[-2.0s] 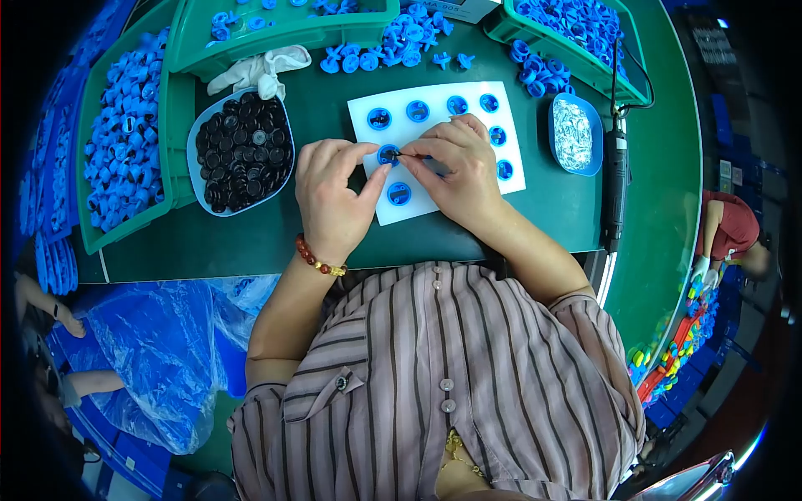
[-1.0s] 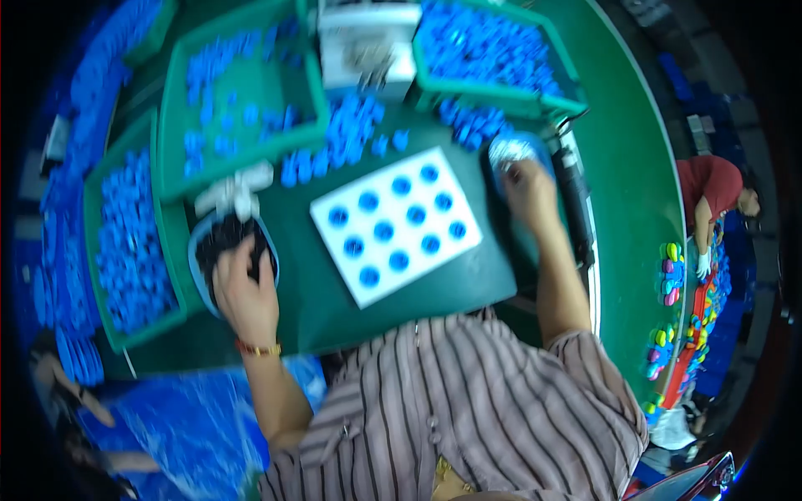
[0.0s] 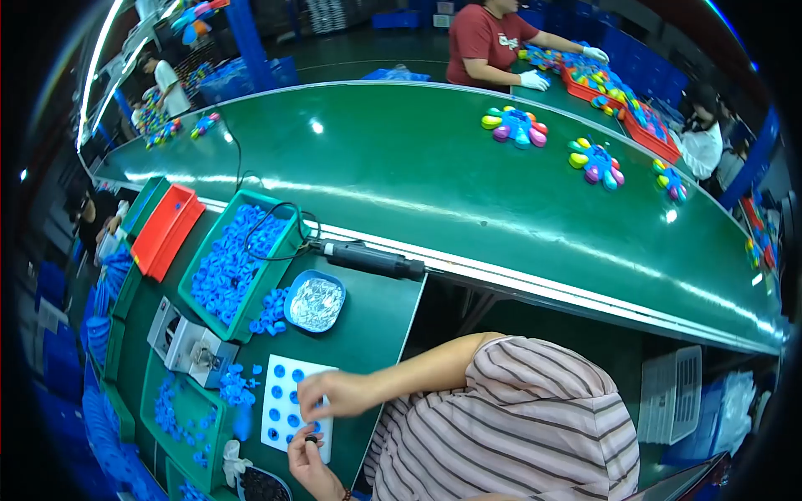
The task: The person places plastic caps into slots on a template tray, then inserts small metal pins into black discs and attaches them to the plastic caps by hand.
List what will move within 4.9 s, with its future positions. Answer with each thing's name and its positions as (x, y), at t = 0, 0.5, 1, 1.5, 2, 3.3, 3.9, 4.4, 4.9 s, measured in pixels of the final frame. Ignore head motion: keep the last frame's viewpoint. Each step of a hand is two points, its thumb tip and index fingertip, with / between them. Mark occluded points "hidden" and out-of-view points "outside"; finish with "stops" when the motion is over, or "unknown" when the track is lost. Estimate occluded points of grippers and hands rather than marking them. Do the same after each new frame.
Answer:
black disc: (312, 440) (334, 437) (316, 442) (325, 460) (319, 447) (301, 451) (304, 453) (299, 450) (315, 460)
left hand: (307, 440)/(307, 435) (325, 439)/(325, 434) (318, 443)/(320, 440) (316, 463)/(318, 464) (319, 450)/(316, 447) (308, 458)/(300, 458) (311, 458)/(304, 456) (304, 452)/(297, 449) (324, 461)/(312, 457)
right hand: (311, 421)/(310, 420) (342, 436)/(334, 433) (323, 440)/(322, 435) (344, 464)/(343, 456) (335, 453)/(334, 445) (309, 452)/(305, 450) (310, 454)/(306, 450) (306, 450)/(304, 448) (317, 456)/(308, 455)

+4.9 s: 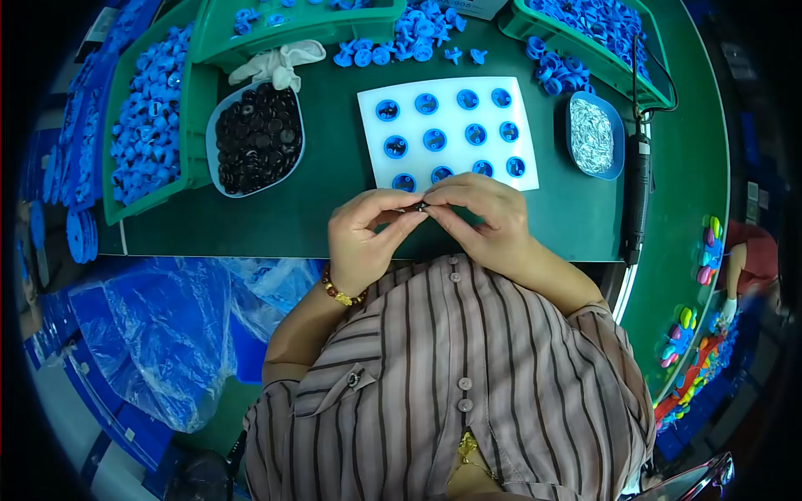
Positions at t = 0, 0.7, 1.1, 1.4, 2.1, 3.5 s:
black disc: (419, 207) (412, 185) (408, 201) (407, 201) (426, 178) (403, 185)
left hand: (419, 217)/(417, 196) (401, 205)/(392, 186) (403, 213)/(399, 190) (403, 209)/(399, 189) (395, 194)/(397, 187) (385, 200)/(381, 170)
right hand: (431, 210)/(433, 200) (426, 191)/(428, 179) unknown

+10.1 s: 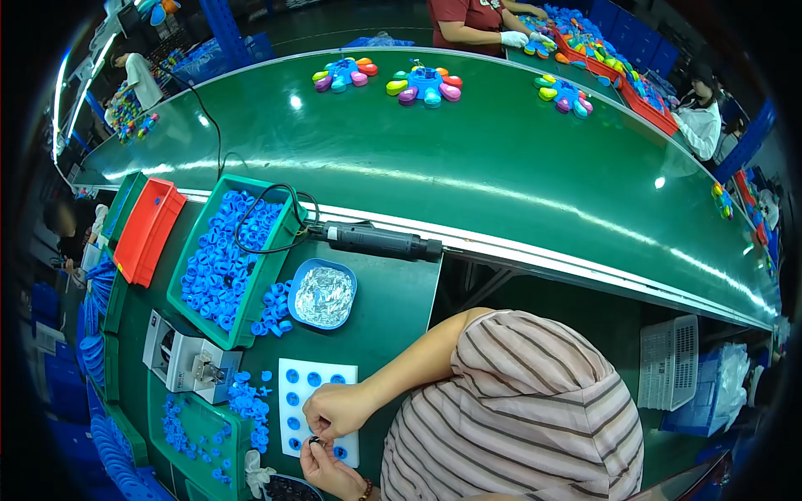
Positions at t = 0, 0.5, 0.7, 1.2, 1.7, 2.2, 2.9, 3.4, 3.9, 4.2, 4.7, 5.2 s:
black disc: (315, 441) (316, 441) (315, 439) (317, 443) (318, 443) (325, 450) (339, 445) (309, 429) (291, 409) (294, 416) (300, 418) (302, 418)
left hand: (308, 444)/(307, 436) (312, 443)/(308, 439) (315, 444)/(308, 441) (317, 446)/(310, 442) (316, 448)/(309, 444) (327, 447)/(319, 448) (338, 455)/(320, 453) (313, 456)/(289, 452) (299, 432)/(294, 432) (299, 437)/(289, 438) (278, 449)/(273, 450) (290, 489)/(280, 488)
right hand: (329, 439)/(330, 433) (329, 440)/(331, 435) (327, 439)/(332, 435) (328, 444)/(333, 439) (326, 444)/(330, 441) (327, 445)/(328, 446) (331, 451)/(322, 452) (308, 436)/(298, 437) (289, 414)/(283, 413) (290, 419)/(286, 417) (296, 423)/(292, 421) (313, 301)/(308, 295)

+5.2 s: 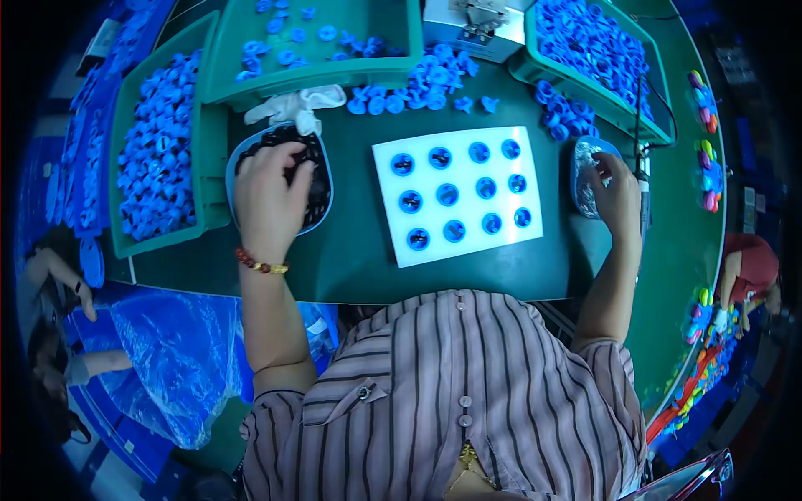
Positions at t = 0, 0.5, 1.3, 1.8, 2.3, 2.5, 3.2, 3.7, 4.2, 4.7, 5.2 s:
black disc: hidden hidden hidden (462, 224) (458, 222) (459, 227) (455, 236) (484, 219) (481, 199) (461, 205) (455, 208)
small metal pin: hidden hidden hidden hidden (467, 231) (466, 233) (460, 235) (488, 220) (485, 199) (464, 204) (457, 208)
left hand: (305, 166)/(298, 149) (309, 158)/(300, 153) (297, 156)/(290, 149) (458, 236)/(456, 221) (455, 234)/(455, 224) (456, 239)/(453, 226) (456, 248)/(457, 227) (445, 221)/(458, 204) (457, 219)/(458, 207) (449, 218)/(452, 208) (436, 206)/(436, 198)
right hand: (592, 168)/(596, 160) (589, 167)/(592, 165) (594, 176)/(599, 174) (471, 236)/(481, 235) (472, 237)/(483, 240) (472, 240)/(484, 242) (472, 243)/(477, 235) (498, 229)/(505, 222) (496, 208)/(502, 202) (481, 215)/(484, 206) (475, 218)/(474, 212)

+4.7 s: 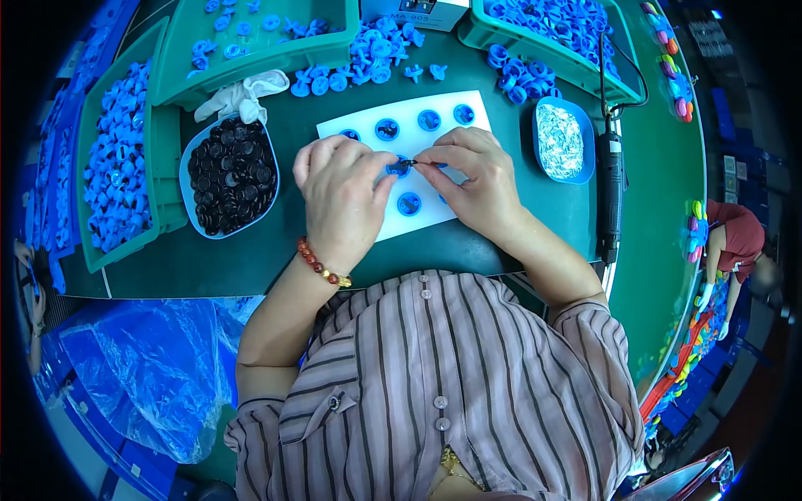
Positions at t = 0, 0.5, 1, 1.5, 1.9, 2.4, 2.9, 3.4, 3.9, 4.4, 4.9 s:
black disc: hidden hidden hidden hidden hidden (421, 214) (417, 208) (416, 207) (418, 217) (449, 200) (447, 205)
small metal pin: (407, 163) (402, 169) (407, 179) (407, 179) (407, 179) (407, 179) (407, 179) (407, 179) (407, 179) (407, 179) hidden
small metal pin: hidden hidden hidden hidden hidden hidden (424, 215) (420, 214) (421, 217) (451, 201) (450, 205)
left hand: (391, 178)/(392, 166) (374, 165)/(372, 156) (304, 149)/(299, 146) (252, 167)/(245, 161) (239, 164)/(234, 159) (408, 208)/(413, 205) (410, 216)/(410, 204) (409, 214)/(407, 205) (416, 233)/(415, 202) (422, 223)/(418, 214) (415, 232)/(416, 215)
right hand: (425, 169)/(425, 159) (420, 175)/(416, 167) (480, 145)/(482, 137) (554, 141)/(557, 138) (557, 146)/(563, 140) (444, 227)/(449, 217) (435, 221)/(435, 215) (430, 223)/(434, 212) (430, 221)/(432, 211) (461, 207)/(467, 198) (459, 209)/(464, 203)

